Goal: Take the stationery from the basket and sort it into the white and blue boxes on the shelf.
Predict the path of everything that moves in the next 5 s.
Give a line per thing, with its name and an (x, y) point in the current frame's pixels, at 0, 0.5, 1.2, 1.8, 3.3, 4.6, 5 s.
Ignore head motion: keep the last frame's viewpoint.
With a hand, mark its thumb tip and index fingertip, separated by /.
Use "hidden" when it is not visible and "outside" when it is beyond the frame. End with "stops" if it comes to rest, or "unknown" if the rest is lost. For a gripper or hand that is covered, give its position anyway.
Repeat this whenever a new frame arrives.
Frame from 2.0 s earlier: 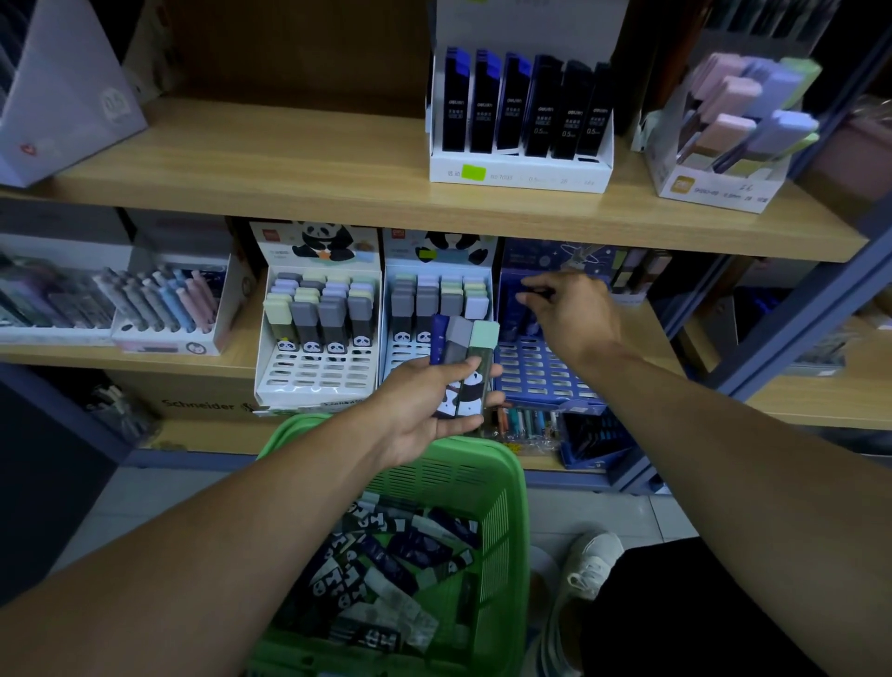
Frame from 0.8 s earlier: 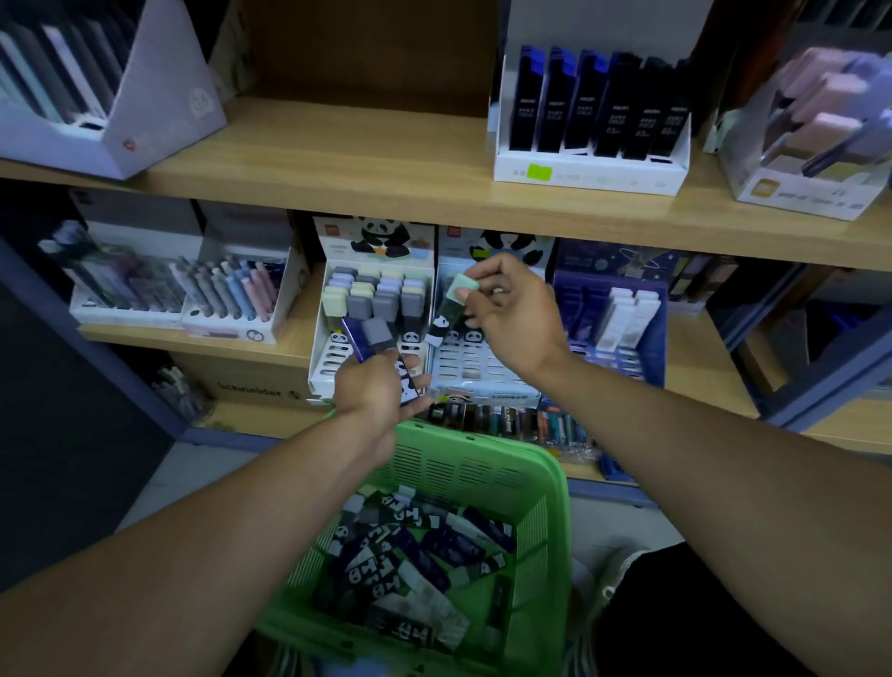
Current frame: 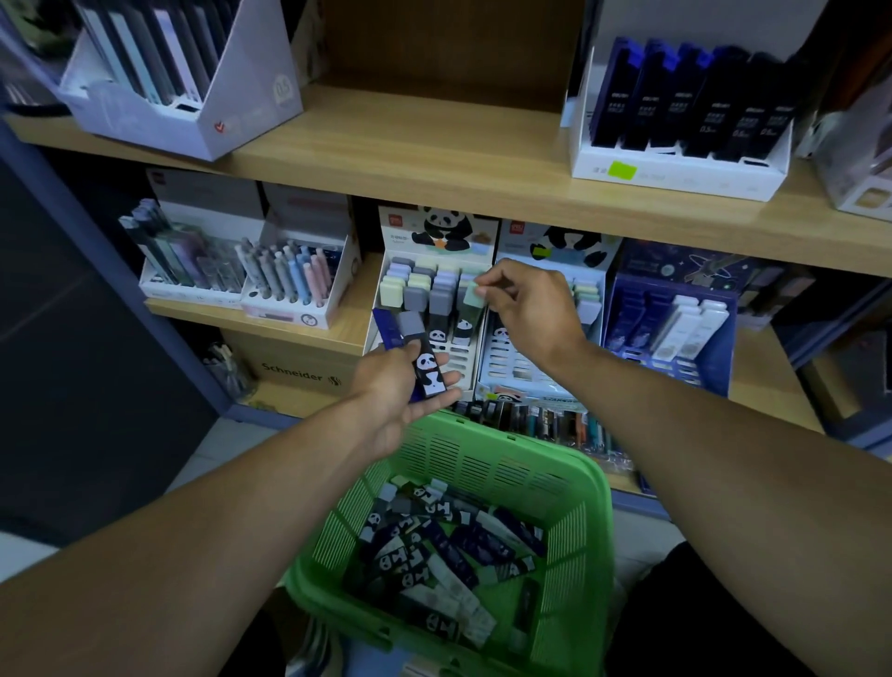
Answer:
gray-capped panda lead case: (422, 355) (430, 349) (491, 349) (519, 308) hidden (506, 317) (506, 317)
dark blue lead case: (390, 335) (400, 332) (460, 334) (446, 350) (485, 339) (663, 338) (666, 339)
left hand: (411, 346)/(428, 351) (424, 340)/(434, 341) (483, 338)/(495, 347) (427, 318)/(474, 344) (472, 316)/(502, 331) (635, 368)/(667, 303) (636, 375)/(671, 307)
right hand: (481, 285)/(479, 289) (473, 301)/(465, 296) (514, 320)/(511, 307) (532, 300)/(528, 287) (506, 296)/(505, 297) (687, 329)/(683, 325) (688, 331)/(687, 327)

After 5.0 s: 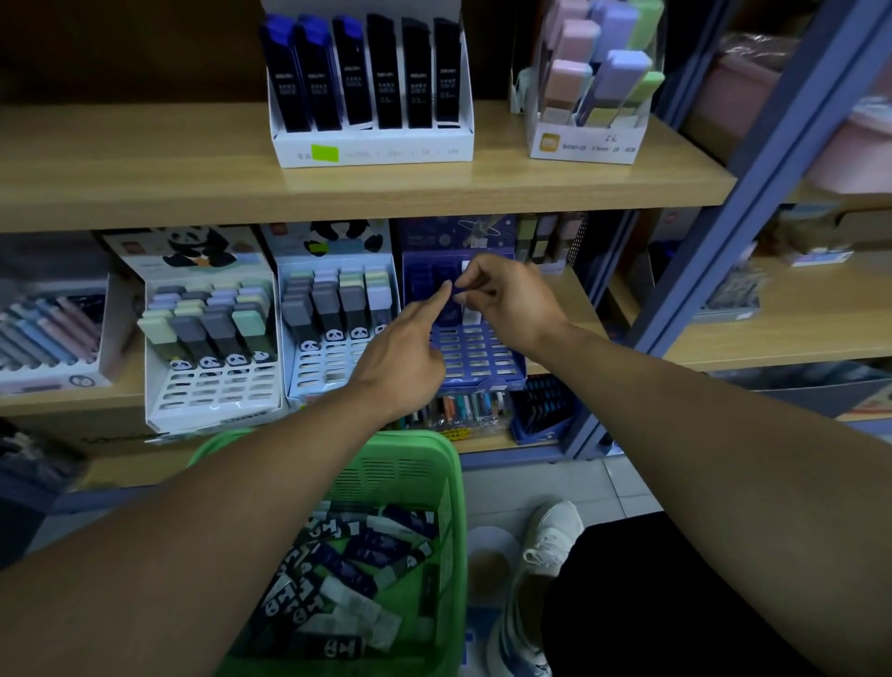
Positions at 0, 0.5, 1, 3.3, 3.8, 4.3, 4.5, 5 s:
gray-capped panda lead case: hidden hidden hidden hidden hidden hidden (345, 556) (302, 527)
right hand: (469, 294)/(464, 291) (457, 273)/(449, 271) (461, 278)/(453, 277) unknown

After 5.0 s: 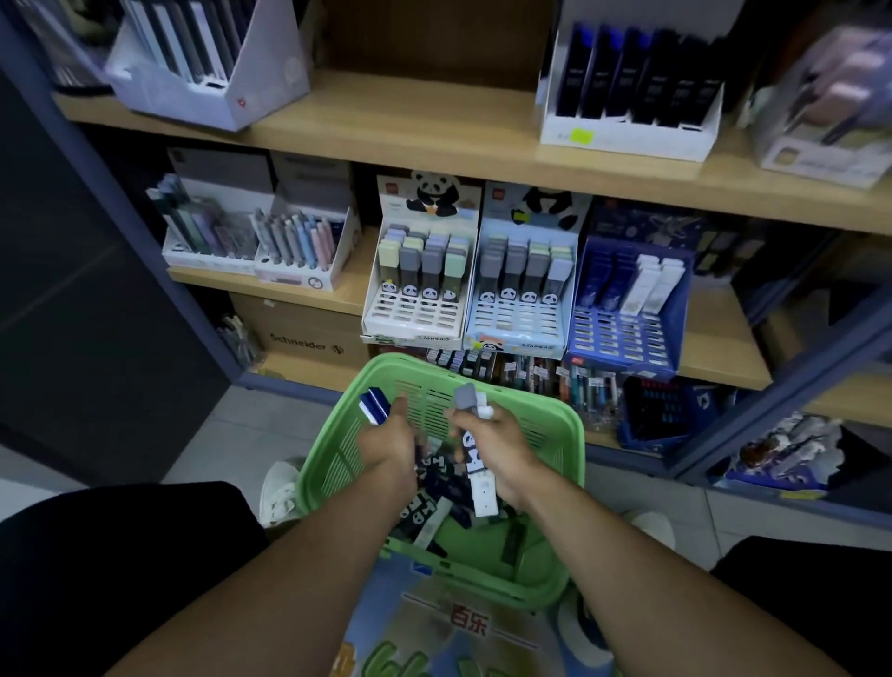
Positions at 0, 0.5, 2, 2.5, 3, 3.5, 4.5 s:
gray-capped panda lead case: (470, 430) (487, 371) (523, 269) (513, 271) (512, 276) (514, 275) (519, 271)
white lead case: hidden hidden (460, 277) (451, 279) (458, 277) (475, 280) (616, 295)
white lead case: hidden hidden (484, 323) (478, 324) (484, 327) (489, 334) (553, 340)
dark blue lead case: hidden hidden (452, 312) (445, 311) (452, 311) (461, 305) (524, 328)
left hand: (406, 394)/(414, 424) (479, 354)/(507, 376) (511, 292)/(503, 315) (499, 291)/(494, 310) (508, 294)/(495, 311) (519, 309)/(512, 325) (572, 305)/(575, 322)
right hand: (446, 414)/(452, 421) (474, 348)/(463, 358) (526, 256)/(536, 251) (519, 263)/(526, 261) (518, 266)/(521, 264) (484, 253)/(482, 246) (604, 262)/(631, 284)

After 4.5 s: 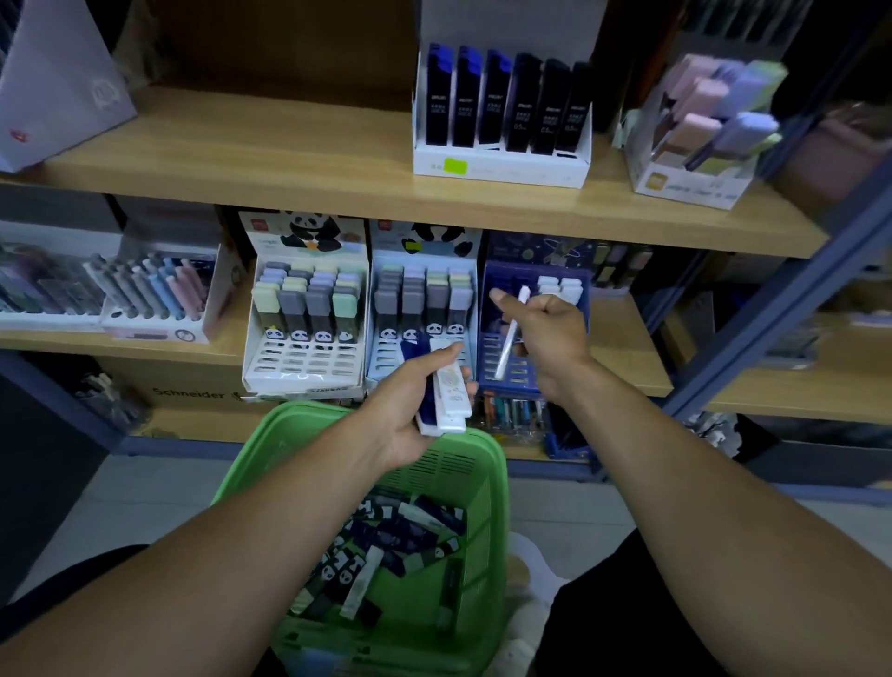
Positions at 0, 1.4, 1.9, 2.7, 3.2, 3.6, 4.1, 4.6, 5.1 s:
white lead case: (511, 334) (573, 311) (567, 310) (567, 309) (569, 306) hidden hidden hidden hidden
white lead case: (453, 387) (501, 371) (497, 370) (493, 364) (472, 360) (552, 315) stops
white lead case: hidden (498, 416) (494, 416) (489, 413) (454, 398) (462, 380) (472, 380) (478, 384) (482, 388)
dark blue lead case: hidden (461, 343) (457, 342) (452, 339) (424, 346) (428, 342) (437, 344) (445, 348) (451, 351)
dark blue lead case: (421, 377) (464, 384) (460, 382) (455, 381) (424, 382) (431, 375) (435, 377) (438, 380) (442, 382)
white lead case: hidden hidden hidden hidden (405, 365) (414, 373) (419, 375) (423, 377) (427, 377)
left hand: (468, 348)/(475, 364) (491, 363)/(503, 362) (484, 355)/(499, 358) (482, 359)/(497, 360) (460, 363)/(463, 369) (459, 369)/(469, 359) (470, 370)/(467, 366) (479, 372)/(472, 371) (486, 375)/(476, 373)
right hand: (500, 294)/(528, 316) (562, 303)/(582, 292) (570, 285)/(582, 278) (571, 292)/(577, 281) (476, 338)/(481, 328) (561, 304)/(577, 295) (555, 309)/(561, 301) (558, 313)/(566, 306) (557, 303)/(556, 294)

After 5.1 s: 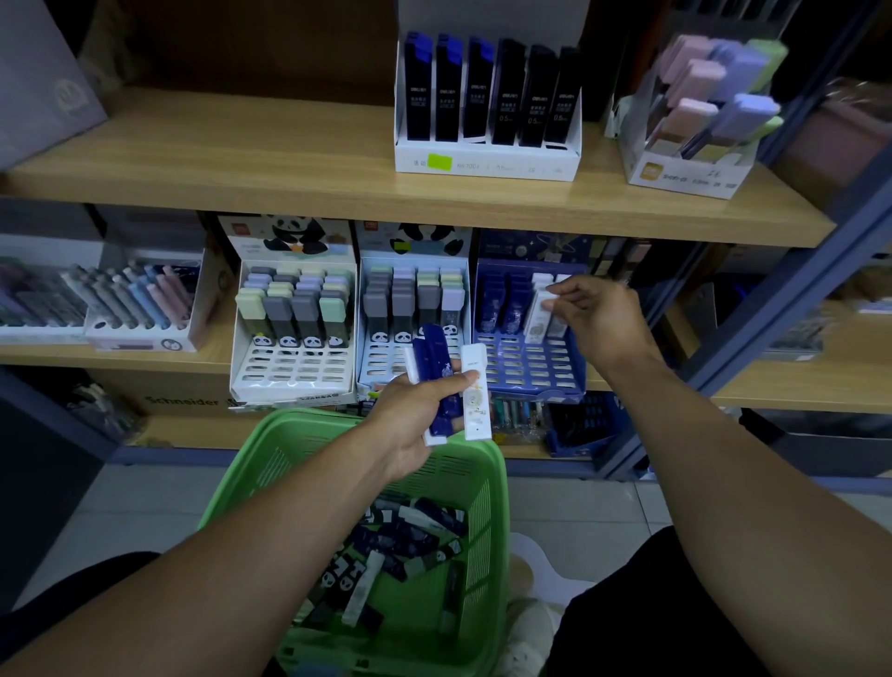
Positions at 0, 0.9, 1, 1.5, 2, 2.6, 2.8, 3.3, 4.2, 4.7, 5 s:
white lead case: (475, 392) (474, 391) (477, 391) (542, 331) (570, 317) (565, 319) (567, 318) (568, 318) (565, 318) (565, 315) hidden
dark blue lead case: (442, 355) (444, 352) (447, 349) (450, 360) (466, 367) (474, 369) (479, 370) (476, 373) (467, 371) (460, 363) (510, 309)
dark blue lead case: (433, 387) (433, 383) (436, 379) (442, 387) (453, 395) (459, 396) (463, 398) (461, 397) (453, 395) (436, 389) (426, 388)
white lead case: (418, 382) (417, 377) (420, 375) (429, 385) (438, 394) (445, 399) (449, 399) (446, 399) (438, 397) (420, 393) (412, 394)
left hand: (478, 379)/(468, 376) (476, 374)/(467, 366) (479, 373)/(470, 366) (467, 376)/(467, 375) (480, 390)/(486, 386) (486, 386)/(485, 377) (490, 391)/(492, 379) (489, 390)/(490, 382) (480, 390)/(486, 382) (468, 379)/(477, 373) (430, 372)/(449, 372)
right hand: (551, 301)/(550, 291) (517, 297)/(519, 295) (478, 330)/(477, 336) (554, 304)/(561, 297) (574, 299)/(584, 295) (575, 301)/(577, 294) (578, 296)/(580, 288) (579, 290)/(578, 285) (572, 287)/(568, 290) (459, 328)/(458, 322) (524, 281)/(533, 272)

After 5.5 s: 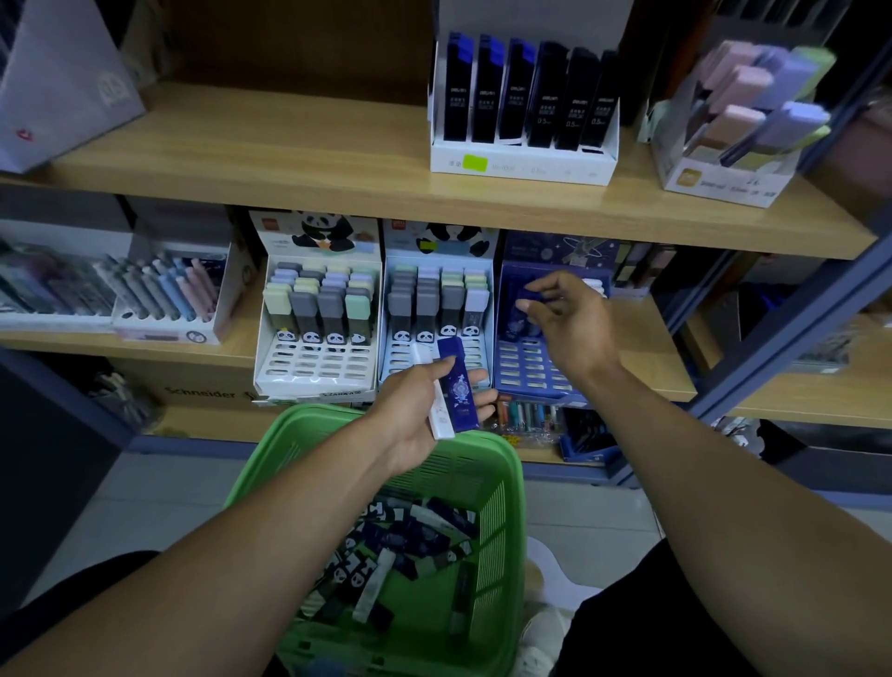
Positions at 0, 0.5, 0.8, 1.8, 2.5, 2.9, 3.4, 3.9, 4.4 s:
dark blue lead case: (457, 384) (466, 380) (470, 379) (555, 327) (542, 317) (541, 319) hidden hidden hidden
white lead case: (433, 391) (436, 389) (437, 390) (458, 406) (473, 396) (478, 395) (489, 392) (544, 343) (574, 331)
left hand: (453, 366)/(470, 368) (462, 371)/(473, 365) (467, 370)/(476, 365) (466, 380)/(484, 389) (480, 374)/(484, 370) (489, 376)/(488, 367) (493, 372)/(485, 365) (532, 345)/(528, 307) (553, 366)/(552, 299)
right hand: (524, 299)/(529, 293) (527, 302)/(525, 292) (526, 302)/(524, 294) (576, 303)/(579, 298) (553, 302)/(549, 296) (554, 297)/(552, 288) (512, 317)/(511, 325) (555, 317)/(559, 310) (582, 314)/(579, 306)

